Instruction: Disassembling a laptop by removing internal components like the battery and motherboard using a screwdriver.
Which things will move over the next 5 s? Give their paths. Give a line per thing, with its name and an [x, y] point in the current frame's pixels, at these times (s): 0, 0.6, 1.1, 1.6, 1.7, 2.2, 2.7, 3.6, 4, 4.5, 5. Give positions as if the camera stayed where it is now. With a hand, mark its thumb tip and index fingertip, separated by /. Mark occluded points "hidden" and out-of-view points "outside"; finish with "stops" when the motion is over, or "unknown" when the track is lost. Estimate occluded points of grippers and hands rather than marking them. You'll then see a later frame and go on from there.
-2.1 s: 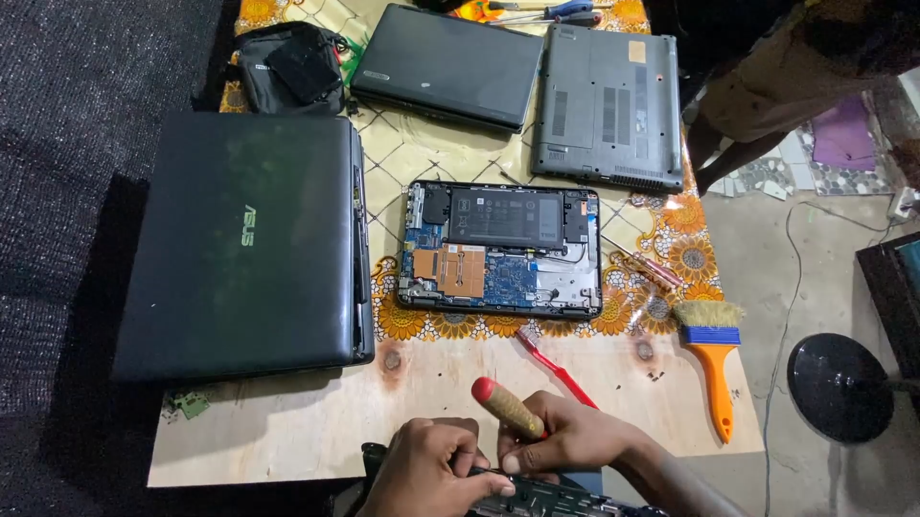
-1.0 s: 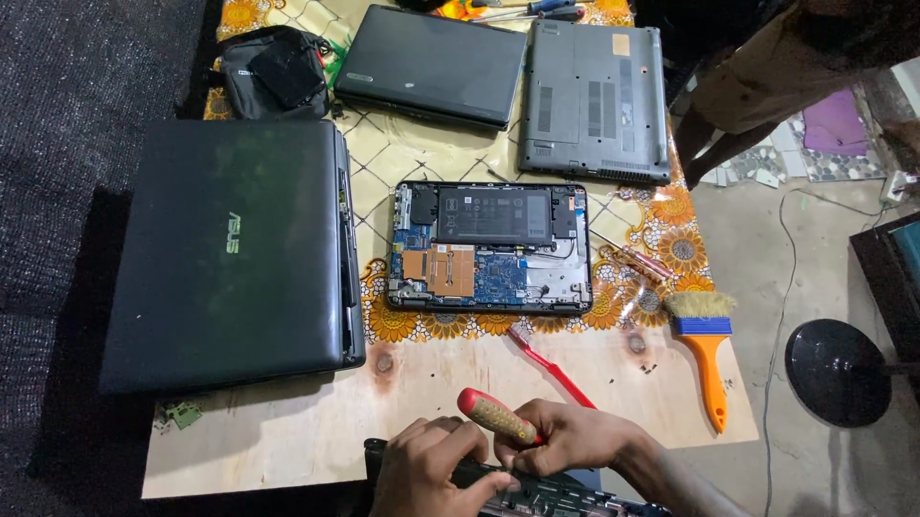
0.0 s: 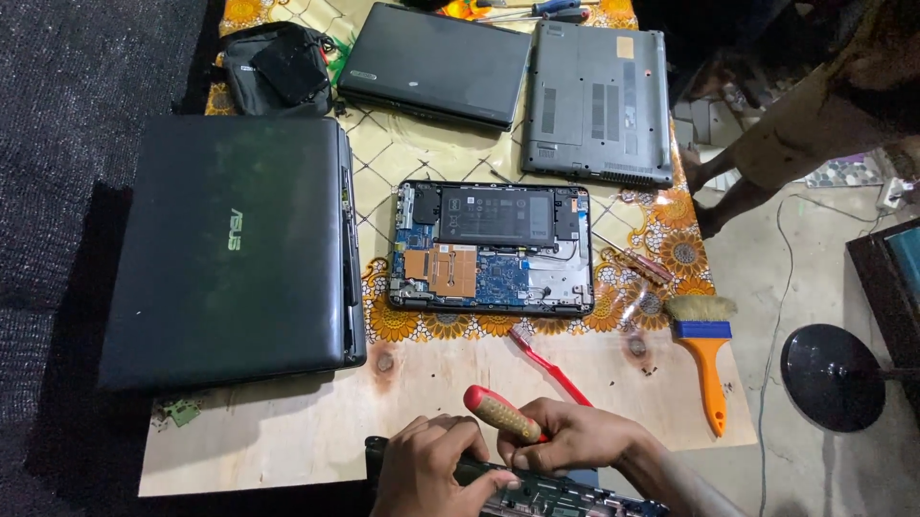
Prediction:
black laptop bottom cover: [532, 498] [525, 501] [519, 502] [519, 504] [521, 503] [514, 493] [499, 481] [488, 470] [487, 467] [471, 465] [489, 449]
red and tan handled screwdriver: [506, 415] [509, 407] [506, 403] [514, 389] [508, 391] [564, 366] [692, 359] [667, 355] [696, 362] [624, 443] [632, 450]
left hand: [515, 483]/[476, 458] [514, 481]/[477, 459] [510, 477]/[473, 458] [512, 476]/[473, 454] [506, 472]/[472, 450] [504, 453]/[504, 432] [477, 442]/[488, 429] [470, 428]/[477, 417] [464, 427]/[471, 415] [449, 390]/[453, 376] [413, 386]/[426, 370]
right hand: [515, 463]/[516, 465] [515, 464]/[512, 461] [509, 459]/[507, 458] [513, 459]/[513, 454] [510, 453]/[513, 452] [554, 404]/[563, 410] [673, 375]/[682, 394] [653, 369]/[652, 362] [671, 377]/[671, 375] [598, 478]/[598, 460] [601, 479]/[604, 467]

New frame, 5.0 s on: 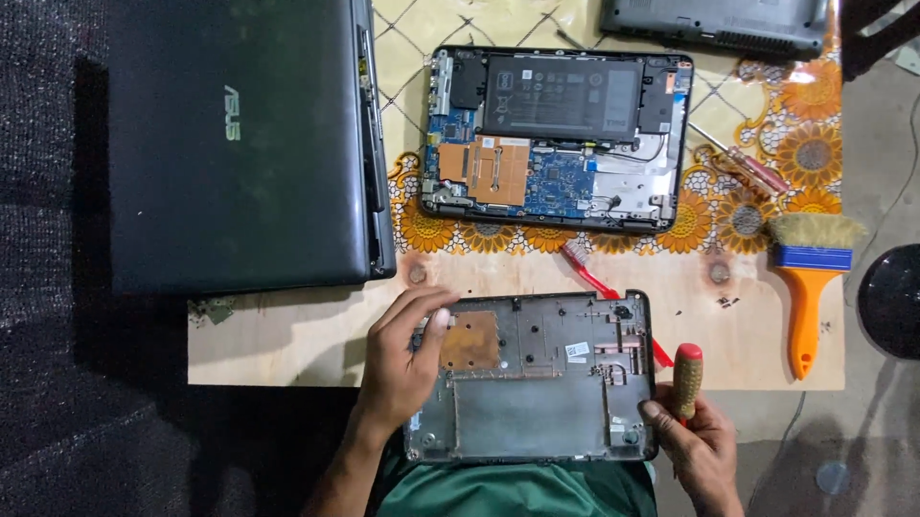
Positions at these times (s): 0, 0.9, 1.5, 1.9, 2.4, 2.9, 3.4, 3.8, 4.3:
black laptop bottom cover: [528, 378] [526, 373] [575, 386] [556, 346] [192, 154] [203, 147] stops
red and tan handled screwdriver: [687, 383] [679, 382] [768, 374] [822, 328] [583, 339] [658, 312] [700, 327] [750, 307] [805, 303]
red toothbrush: [609, 294] [609, 294] [609, 294] [609, 294] [609, 294] [614, 288] [662, 286] [726, 261] [761, 267]
left hand: [444, 313]/[460, 294] [374, 365]/[390, 338] [422, 387]/[436, 362] [349, 394]/[376, 366] [162, 302]/[158, 306] [188, 287]/[184, 299] [202, 324]/[235, 329] [453, 277]/[454, 266] [458, 242]/[456, 224]
right hand: [646, 408]/[650, 396] [649, 399]/[656, 378] [721, 396]/[730, 376] [789, 355]/[750, 335] [578, 362]/[592, 332] [646, 339]/[666, 309] [691, 352]/[708, 328] [727, 328]/[753, 312] [766, 317]/[798, 310]

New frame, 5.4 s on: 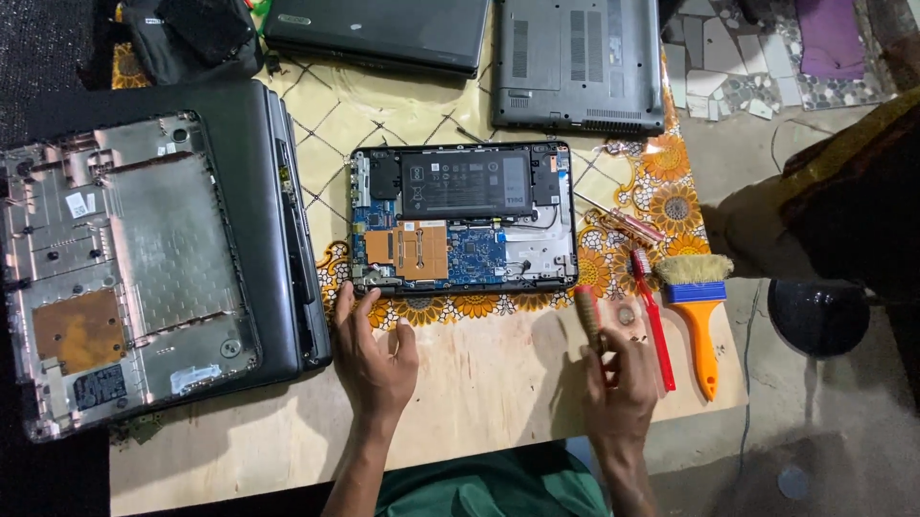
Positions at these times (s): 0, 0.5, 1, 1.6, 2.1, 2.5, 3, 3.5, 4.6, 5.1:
red and tan handled screwdriver: [591, 323] [557, 353] [575, 351] stops
opened Dell laptop with exposed internals: [463, 218] [463, 218] [463, 218] [463, 218] [464, 220] [473, 232] [506, 296] [467, 411] [471, 387] [469, 386]
left hand: [398, 323]/[374, 294] [400, 323]/[380, 295] [400, 323]/[383, 296] [401, 322]/[378, 295] [398, 292]/[350, 253] [403, 292]/[360, 256] [420, 367]/[379, 321] [392, 495]/[337, 445] [412, 495]/[374, 444] [406, 490]/[372, 437]
right hand: [592, 350]/[605, 337] [553, 382]/[574, 357] [560, 397]/[588, 358] [573, 380]/[605, 340] [560, 246]/[581, 226] [570, 240]/[574, 247] [624, 305]/[621, 299] [578, 427]/[584, 417] [571, 393]/[585, 371] [566, 395]/[591, 369]

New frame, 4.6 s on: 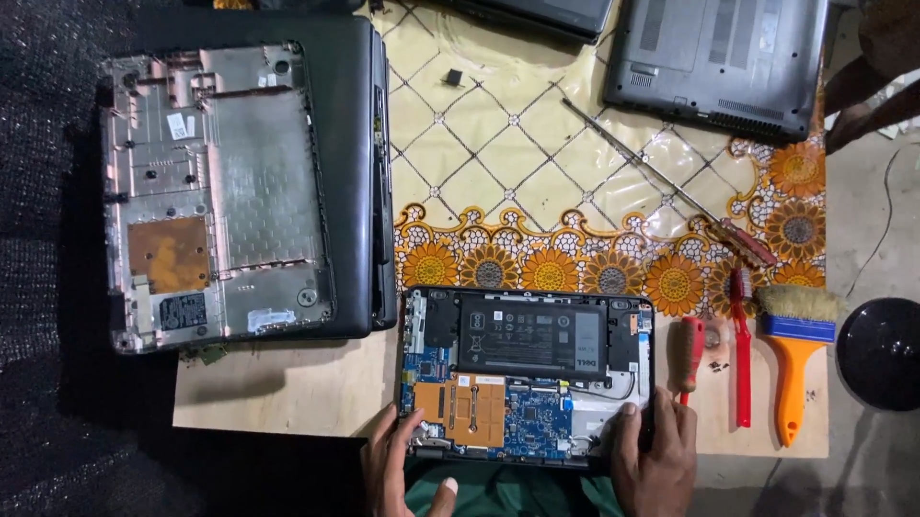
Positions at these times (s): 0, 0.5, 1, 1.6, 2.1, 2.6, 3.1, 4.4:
red and tan handled screwdriver: [687, 359] [687, 359] [694, 361] [764, 439] [729, 445] [709, 477] [595, 419] [627, 453]
left hand: [451, 473]/[419, 413] [446, 467]/[420, 408] [471, 458]/[421, 383] [460, 457]/[404, 376] [527, 452]/[510, 384] [553, 424]/[549, 388] [538, 410]/[538, 381] [539, 411]/[539, 382]
right hand: [632, 409]/[651, 388] [626, 409]/[656, 386] [677, 395]/[713, 378] [718, 427]/[766, 415] [682, 431]/[733, 426] [657, 446]/[704, 440] [598, 401]/[600, 392] [626, 424]/[638, 419]

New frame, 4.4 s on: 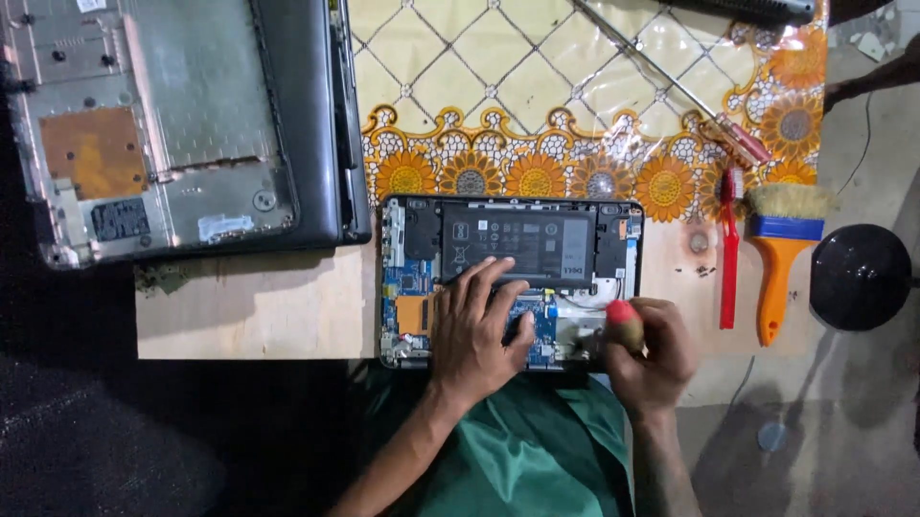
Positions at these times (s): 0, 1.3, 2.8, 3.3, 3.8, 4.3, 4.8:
red and tan handled screwdriver: [624, 326] [687, 307] stops
left hand: [526, 317]/[526, 288] [527, 305]/[525, 287] [549, 291]/[548, 280] [552, 292]/[548, 289] [552, 294]/[548, 288] [550, 291]/[547, 287] [545, 294]/[548, 292]
right hand: [613, 327]/[627, 320] [643, 301]/[660, 294] [644, 296]/[659, 293] stops

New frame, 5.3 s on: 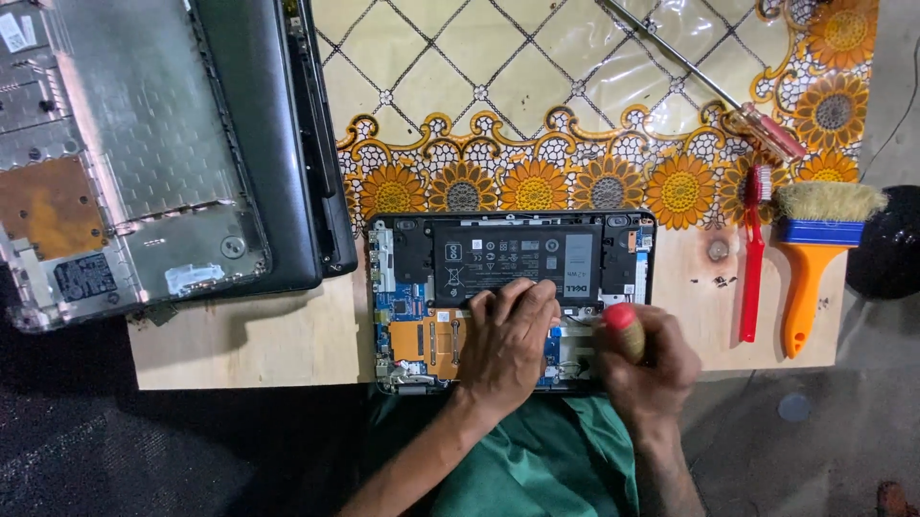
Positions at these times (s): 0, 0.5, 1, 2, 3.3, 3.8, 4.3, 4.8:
red and tan handled screwdriver: [624, 332] [572, 339] [567, 343] [555, 363] [517, 323] [515, 317] [647, 309] [737, 286]
left hand: [544, 320]/[555, 311] [547, 317]/[550, 306] [552, 316]/[552, 304] [487, 331]/[490, 308] [488, 320]/[494, 298] [494, 323]/[497, 294] [497, 317]/[501, 281] [496, 312]/[501, 290]
right hand: [598, 333]/[622, 317] [575, 331]/[584, 322] [563, 322]/[583, 324] [549, 349]/[557, 333] [519, 331]/[522, 304] [521, 328]/[520, 297] [630, 327]/[647, 301] [706, 289]/[721, 286]

